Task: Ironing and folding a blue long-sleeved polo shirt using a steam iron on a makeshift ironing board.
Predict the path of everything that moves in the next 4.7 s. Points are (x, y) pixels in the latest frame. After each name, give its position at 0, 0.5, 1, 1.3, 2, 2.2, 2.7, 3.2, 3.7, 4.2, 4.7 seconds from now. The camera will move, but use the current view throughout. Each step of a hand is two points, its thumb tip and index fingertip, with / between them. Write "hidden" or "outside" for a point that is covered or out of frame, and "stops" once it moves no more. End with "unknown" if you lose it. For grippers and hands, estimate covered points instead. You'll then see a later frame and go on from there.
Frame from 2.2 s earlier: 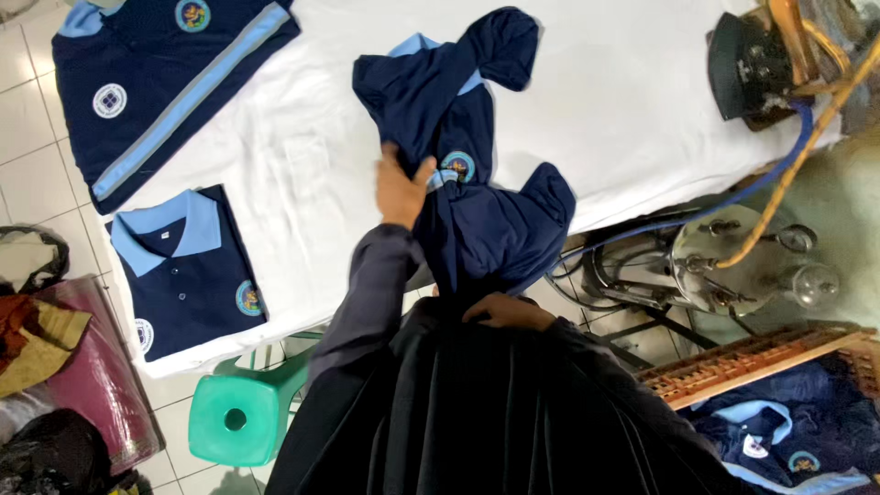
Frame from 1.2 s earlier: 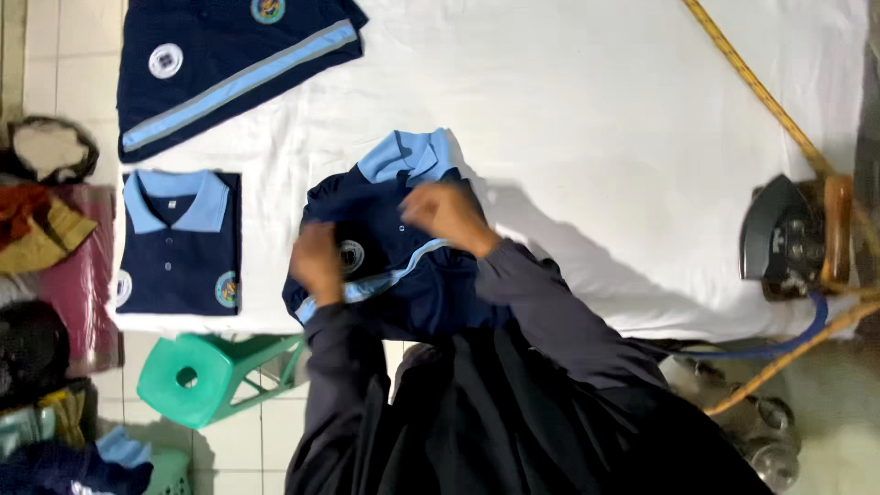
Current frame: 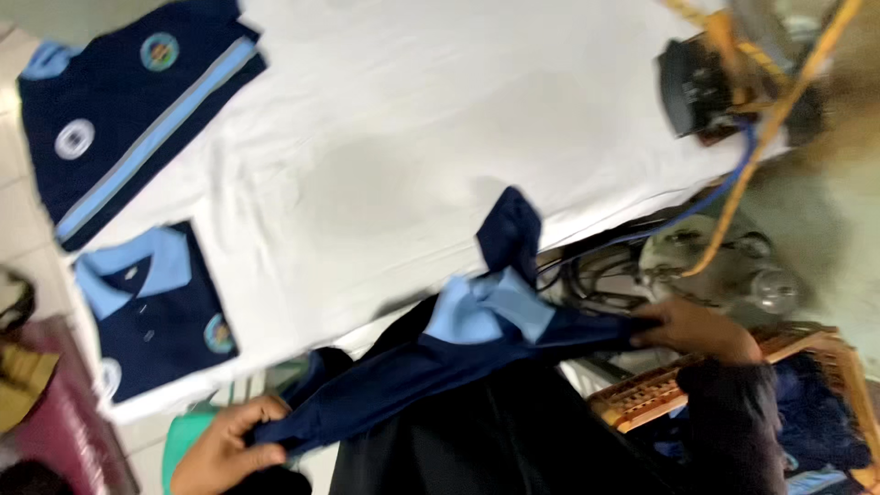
navy long-sleeved polo shirt: (461, 355) (563, 378) (501, 126) (476, 139) (452, 152) (459, 157) (459, 176) (454, 183) (467, 190) (488, 174) (481, 171)
left hand: (288, 442)/(287, 423) (255, 409)/(255, 400) (244, 84)/(224, 81) (269, 76)/(255, 67) (316, 135)/(303, 119) (375, 172)/(359, 153) (362, 202)/(343, 185) (360, 293)/(352, 300) (375, 290)/(350, 291) (421, 198)/(385, 177) (368, 199)/(347, 189)
right hand: (641, 341)/(631, 327) (879, 325)/(859, 296) (708, 5)/outside outside (594, 85)/(618, 76) (579, 145)/(597, 147) (648, 76)/(657, 70) (583, 227)/(592, 227) (627, 215)/(632, 214) (594, 148)/(604, 158) (594, 141)/(600, 131)

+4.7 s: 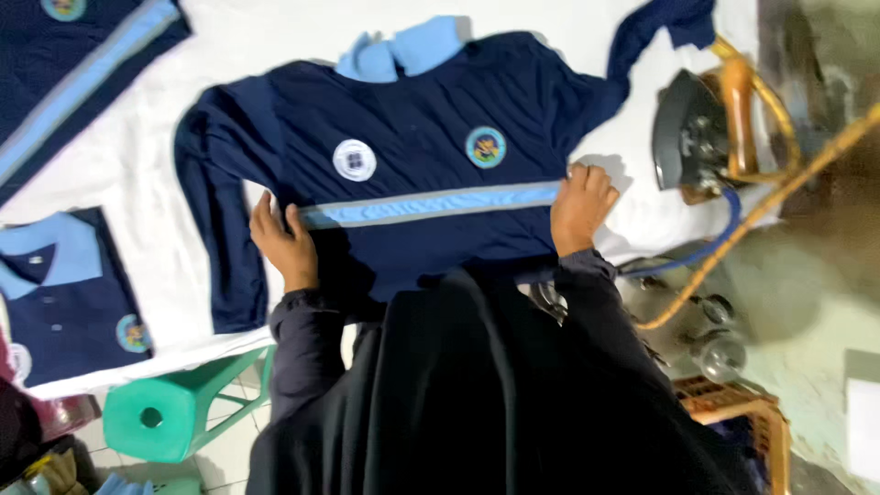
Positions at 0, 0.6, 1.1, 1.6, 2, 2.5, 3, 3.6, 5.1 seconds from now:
steam iron with wooden handle: (701, 131) (701, 131) (701, 131) (701, 131) (701, 131) (701, 131) (701, 131) (701, 131) (541, 200)
left hand: (296, 209)/(271, 195) (285, 172)/(256, 178) (305, 170)/(269, 149) (324, 173)/(293, 135) (503, 230)/(511, 182) (516, 242)/(528, 190) (516, 243)/(533, 197) (538, 246)/(536, 196) (310, 207)/(273, 211)
right hand: (561, 180)/(568, 172) (516, 175)/(542, 137) (514, 178)/(540, 138) (518, 177)/(540, 137) (524, 178)/(543, 138) (563, 189)/(575, 198) (562, 180)/(566, 183) (619, 185)/(608, 170) (556, 206)/(550, 191)

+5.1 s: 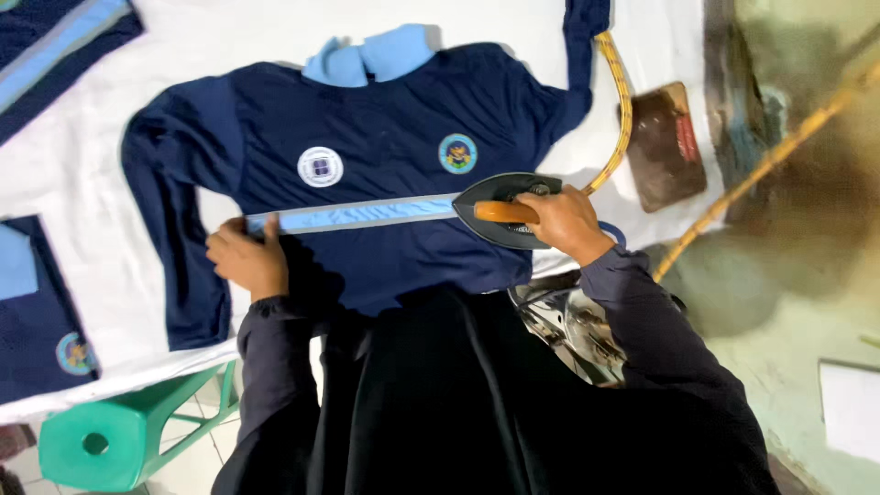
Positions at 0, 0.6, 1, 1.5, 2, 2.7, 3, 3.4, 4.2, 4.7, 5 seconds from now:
navy long-sleeved polo shirt: (388, 206) (388, 206) (391, 210) (386, 205) (386, 205) (396, 207) (396, 207) (390, 208) (389, 207) (401, 198) (422, 221)
steam iron with wooden handle: (512, 210) (395, 218) (334, 223) (273, 222) (381, 228) (514, 213) (517, 210) (647, 176) (661, 154) stops
left hand: (279, 220)/(239, 224) (237, 214)/(234, 225) (237, 212)/(237, 218) (273, 307)/(257, 302) (246, 231)/(236, 213) (249, 220)/(233, 230) (253, 224)/(229, 228) (246, 246)/(229, 238) (202, 140)/(163, 114) (250, 285)/(234, 287) (325, 209)/(320, 177)
right hand: (526, 216)/(520, 203) (406, 228)/(393, 208) (342, 233)/(326, 212) (268, 233)/(258, 216) (380, 229)/(371, 227) (533, 219)/(526, 202) (532, 221)/(530, 195) (649, 190)/(712, 133) (436, 60)/(438, 64) (416, 116)/(425, 95) (450, 197)/(448, 179)

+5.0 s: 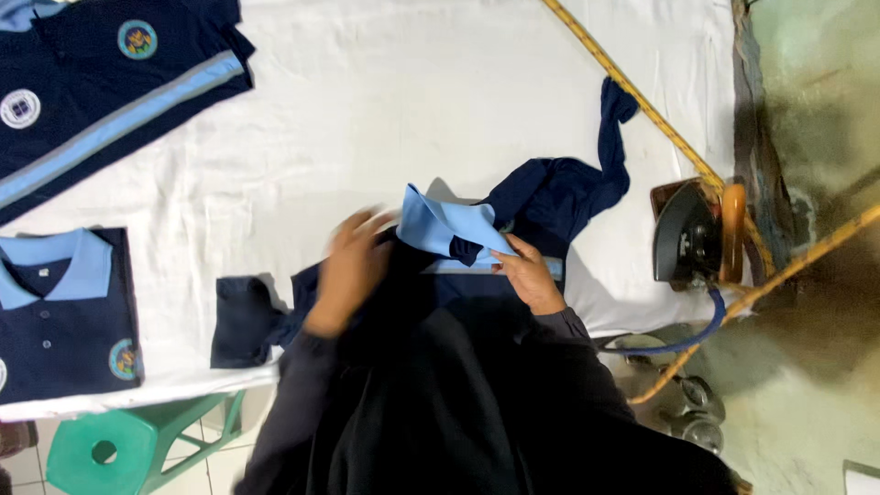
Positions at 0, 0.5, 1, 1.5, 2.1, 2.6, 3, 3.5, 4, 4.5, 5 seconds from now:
navy long-sleeved polo shirt: (461, 268) (485, 272) (474, 284) (469, 283) (464, 275) (462, 278) (461, 272) (461, 270) (458, 265) (464, 261) (468, 269)
left hand: (386, 249)/(387, 220) (460, 205)/(460, 205) (462, 230)/(455, 209) (421, 252)/(423, 260) (399, 197)/(413, 205) (405, 224)/(393, 201) (386, 214)/(375, 211) (398, 207)/(397, 202) (378, 199)/(385, 191) (342, 180)/(338, 158) (354, 231)/(341, 230)
right hand: (493, 251)/(494, 234) (519, 253)/(509, 253) (479, 250)/(490, 235) (471, 226)/(468, 201) (446, 279)/(445, 284) (449, 271)/(444, 273) (485, 198)/(490, 186) (417, 246)/(428, 248) (511, 183)/(512, 173) (553, 185)/(556, 177) (573, 206)/(578, 201)

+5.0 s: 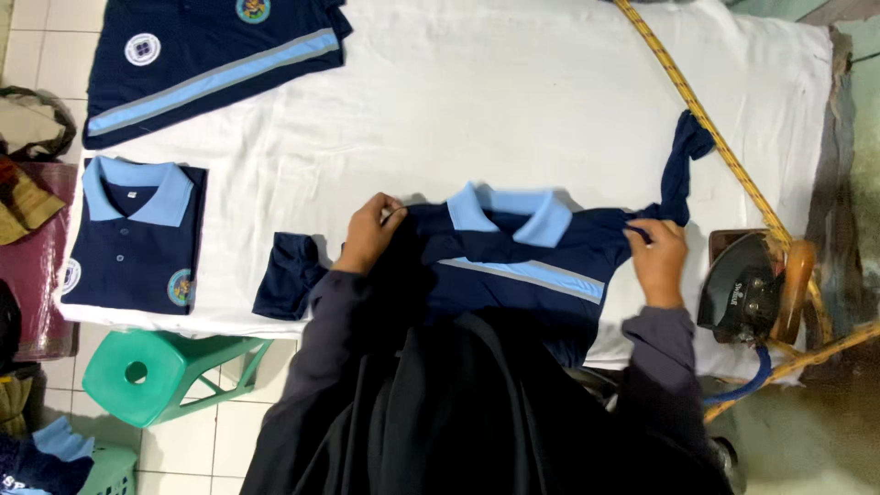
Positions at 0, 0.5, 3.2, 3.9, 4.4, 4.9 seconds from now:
navy long-sleeved polo shirt: (506, 275) (498, 281) (879, 291) (493, 190) (478, 192) (468, 179)
left hand: (407, 215)/(396, 211) (375, 289)/(385, 274) outside (310, 17)/(321, 8) (316, 48)/(331, 34) (395, 312)/(404, 301)
right hand: (625, 232)/(631, 228) (655, 277)/(654, 269) outside (317, 273)/(317, 274) (315, 278)/(311, 260) (660, 319)/(672, 318)

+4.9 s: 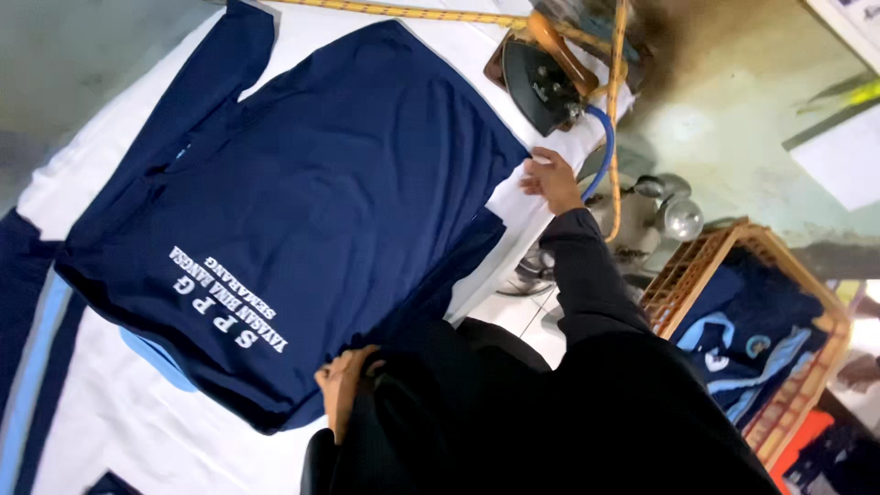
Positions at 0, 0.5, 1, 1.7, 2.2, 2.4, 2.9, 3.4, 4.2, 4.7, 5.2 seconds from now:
navy long-sleeved polo shirt: (316, 220) (330, 229) (332, 221) (336, 215) (331, 211) (331, 211) (323, 218) (331, 209) (334, 215) (325, 220) (341, 222)
left hand: (380, 363)/(377, 348) outside outside outside/(342, 491) outside (185, 403)/(177, 394) (115, 375)/(154, 362) (126, 343)/(126, 353) (201, 395)/(146, 411) (96, 315)/(76, 312) (100, 258)/(87, 261)
right hand: (525, 161)/(531, 150) (533, 161)/(541, 154) (533, 161)/(546, 149) (482, 166)/(485, 130) (484, 169)/(487, 132) (484, 170)/(487, 133) (478, 168)/(482, 132) (479, 167)/(483, 131) (478, 168)/(485, 133) (373, 82)/(378, 87) outside

